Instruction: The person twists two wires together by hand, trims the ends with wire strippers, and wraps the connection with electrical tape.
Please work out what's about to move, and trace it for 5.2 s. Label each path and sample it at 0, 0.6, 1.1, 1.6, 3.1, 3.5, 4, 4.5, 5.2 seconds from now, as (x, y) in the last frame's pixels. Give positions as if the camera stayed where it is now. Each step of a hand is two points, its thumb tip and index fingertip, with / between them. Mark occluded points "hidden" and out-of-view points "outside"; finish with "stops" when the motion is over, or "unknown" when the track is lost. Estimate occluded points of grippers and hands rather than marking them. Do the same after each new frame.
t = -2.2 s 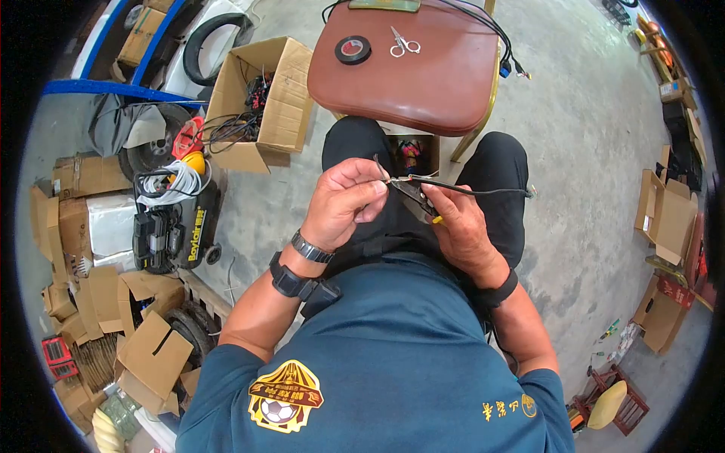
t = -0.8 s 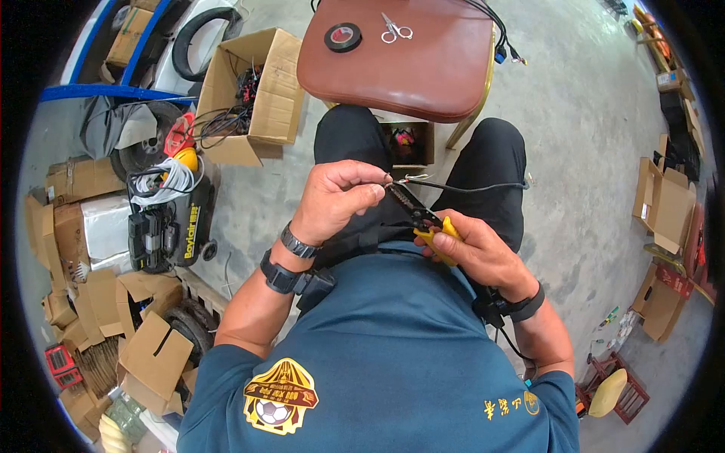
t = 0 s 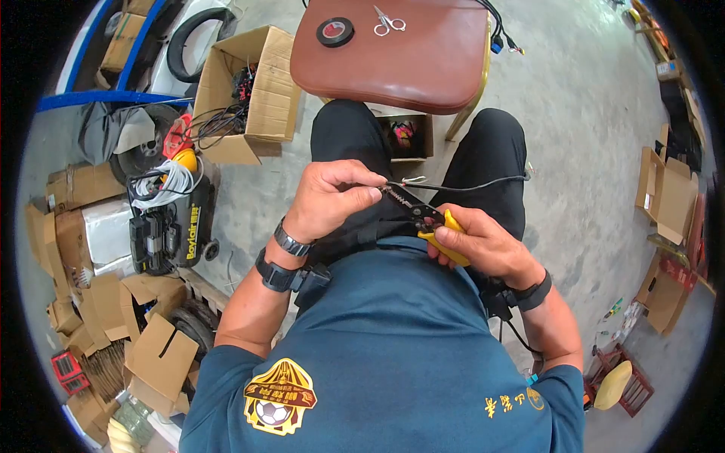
left hand: (375, 195)/(382, 184) (373, 198)/(380, 190) (371, 205)/(379, 196) (372, 204)/(380, 197) (372, 207)/(381, 200) (372, 207)/(381, 200) (373, 206)/(380, 198) (371, 201)/(377, 191) (369, 186)/(375, 175)
right hand: (436, 232)/(427, 237) (445, 240)/(439, 238) (442, 240)/(441, 244) (441, 236)/(441, 243) (441, 239)/(440, 245) (442, 240)/(441, 246) (441, 237)/(440, 245) (449, 226)/(443, 237) (433, 230)/(425, 214)

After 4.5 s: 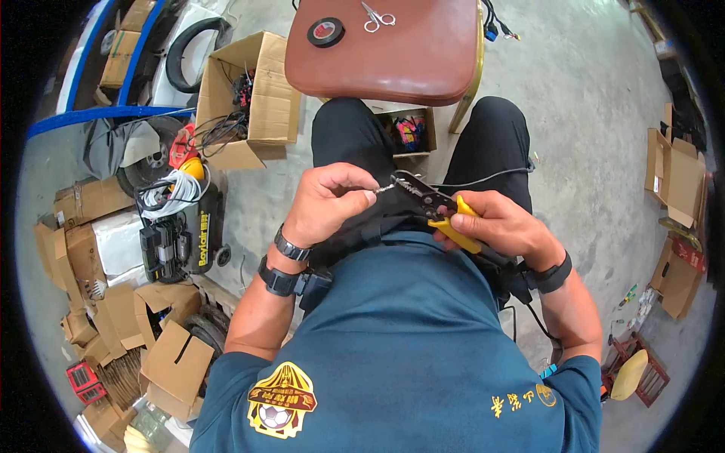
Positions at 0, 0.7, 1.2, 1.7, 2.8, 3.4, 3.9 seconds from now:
yellow-handled wire strippers: (439, 211) (427, 207) (420, 211) (431, 213) (434, 223) (436, 221) (431, 208)
black cable with spliced wires: (435, 186) (428, 175) (429, 176) (428, 180) (427, 191) (424, 189) (419, 183)
left hand: (369, 198)/(375, 187) (366, 183)/(372, 171) (366, 186)/(371, 174) (377, 188)/(381, 179) (379, 201)/(383, 193) (374, 199)/(383, 175) (370, 191)/(375, 167)
right hand: (449, 218)/(445, 230) (434, 223)/(426, 207) (427, 231)/(419, 208) (440, 231)/(431, 211) (441, 229)/(434, 239) (444, 229)/(439, 241) (437, 222)/(445, 225)

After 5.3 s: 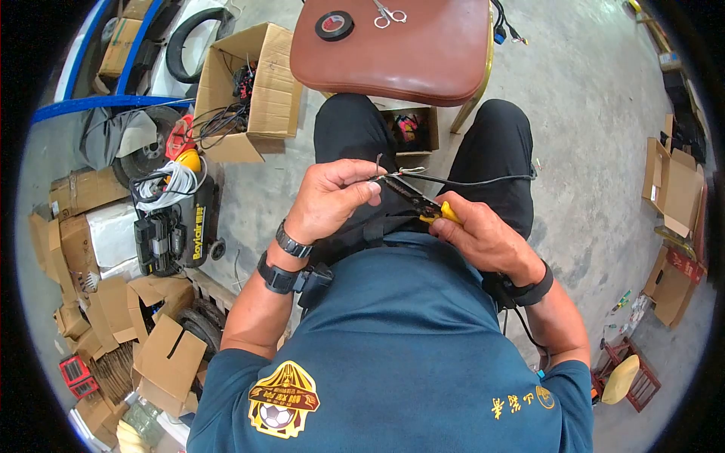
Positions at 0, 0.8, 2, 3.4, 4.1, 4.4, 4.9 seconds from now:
yellow-handled wire strippers: (429, 207) (428, 209) (432, 208) (446, 225) (450, 90) (426, 44) (432, 48)
black cable with spliced wires: (432, 179) (432, 181) (433, 180) (439, 193) (435, 187) (425, 184) (421, 178)
left hand: (376, 185)/(382, 171) (378, 189)/(383, 173) (379, 189)/(383, 174) (392, 202)/(395, 192) (381, 183)/(386, 180) (371, 188)/(373, 182) (386, 193)/(382, 170)
right hand: (436, 223)/(439, 216) (436, 225)/(433, 212) (438, 226)/(431, 201) (456, 228)/(444, 238) (464, 102)/(458, 91) (429, 63)/(430, 42) (425, 191)/(421, 153)

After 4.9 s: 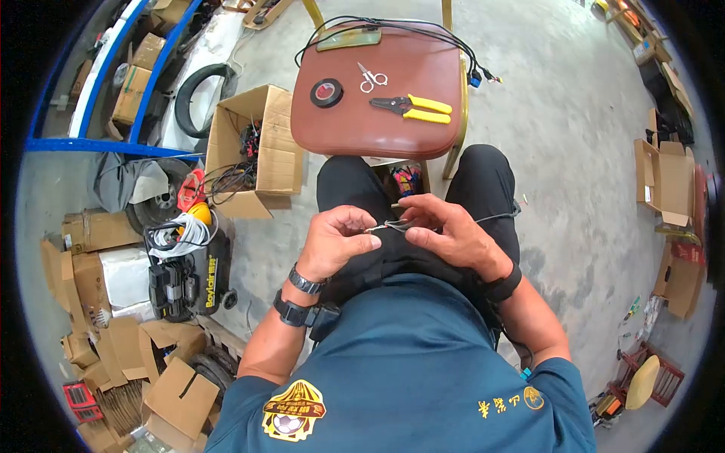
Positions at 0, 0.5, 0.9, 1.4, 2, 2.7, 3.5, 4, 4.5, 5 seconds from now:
black cable with spliced wires: (406, 228) (402, 234) (403, 229) (411, 231) (419, 227) (417, 222) (423, 237) (429, 240) stops
left hand: (377, 243)/(373, 224) (378, 242)/(377, 236) (378, 239)/(375, 230) (359, 242)/(369, 234) (361, 246)/(365, 236) (348, 236)/(348, 230) (356, 252)/(362, 255) (370, 252)/(375, 253) (386, 255)/(388, 232) (394, 255)/(398, 243)
right hand: (408, 238)/(404, 206) (400, 246)/(393, 228) (404, 228)/(402, 227) (408, 219)/(405, 224) (422, 209)/(415, 203) (426, 227)/(419, 228) (437, 240)/(436, 235) (439, 247)/(438, 243) stops

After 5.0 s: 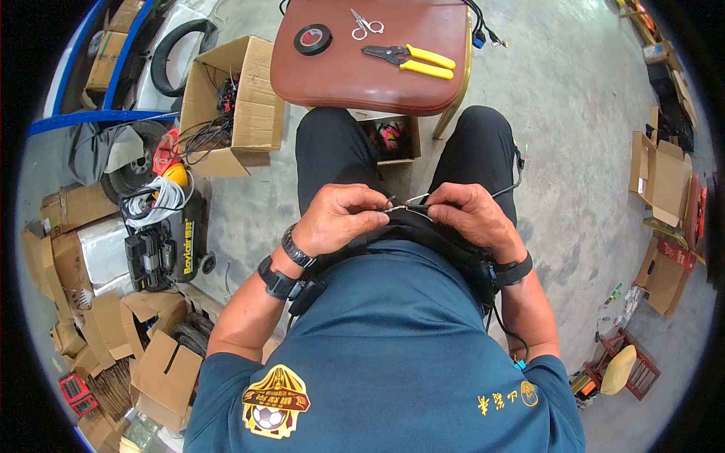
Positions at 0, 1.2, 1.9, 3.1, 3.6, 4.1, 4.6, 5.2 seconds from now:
roll of black electrical tape: (312, 40) (312, 40) (311, 39) (292, 177) (411, 203) (419, 210) (405, 232) (398, 243)
left hand: (384, 222)/(388, 208) (329, 172)/(332, 172) (306, 71)/(306, 40) (279, 197)/(277, 159) (387, 235)/(398, 171) (345, 218)/(349, 196) (379, 230)/(381, 215) (371, 222)/(372, 220)
right hand: (432, 214)/(430, 209) (448, 160)/(444, 156) (470, 148)/(464, 151) (462, 166)/(463, 147) (399, 249)/(416, 158) (415, 247)/(428, 176) (407, 266)/(398, 198) (403, 275)/(388, 214)

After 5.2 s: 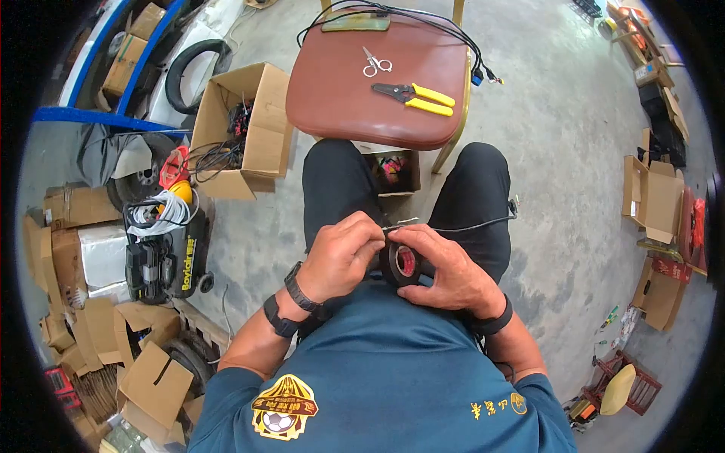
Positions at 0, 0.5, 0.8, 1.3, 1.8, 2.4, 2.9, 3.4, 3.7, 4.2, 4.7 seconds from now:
black cable with spliced wires: (439, 230) (439, 230) (424, 226) (423, 220) (419, 216) (415, 216) (416, 218) (416, 221) (417, 222) (417, 224) (442, 228)
roll of black electrical tape: (401, 263) (407, 272) (409, 270) (402, 260) (393, 246) (392, 249) (389, 247) (388, 249) (388, 251) (387, 254) (390, 242)
left hand: (378, 243)/(379, 241) (373, 242)/(372, 246) (362, 228)/(358, 224) (372, 226)/(374, 217) (375, 226)/(381, 215) (373, 228)/(378, 216) (375, 229)/(381, 214) (373, 235)/(381, 225) stops
right hand: (406, 292)/(394, 235) (412, 303)/(396, 247) (413, 300)/(400, 245) (408, 277)/(398, 242) (401, 264)/(391, 229) (402, 266)/(390, 230) (396, 265)/(388, 227) (395, 270)/(387, 228) (395, 271)/(387, 229) (393, 276)/(391, 227) (400, 280)/(387, 216)

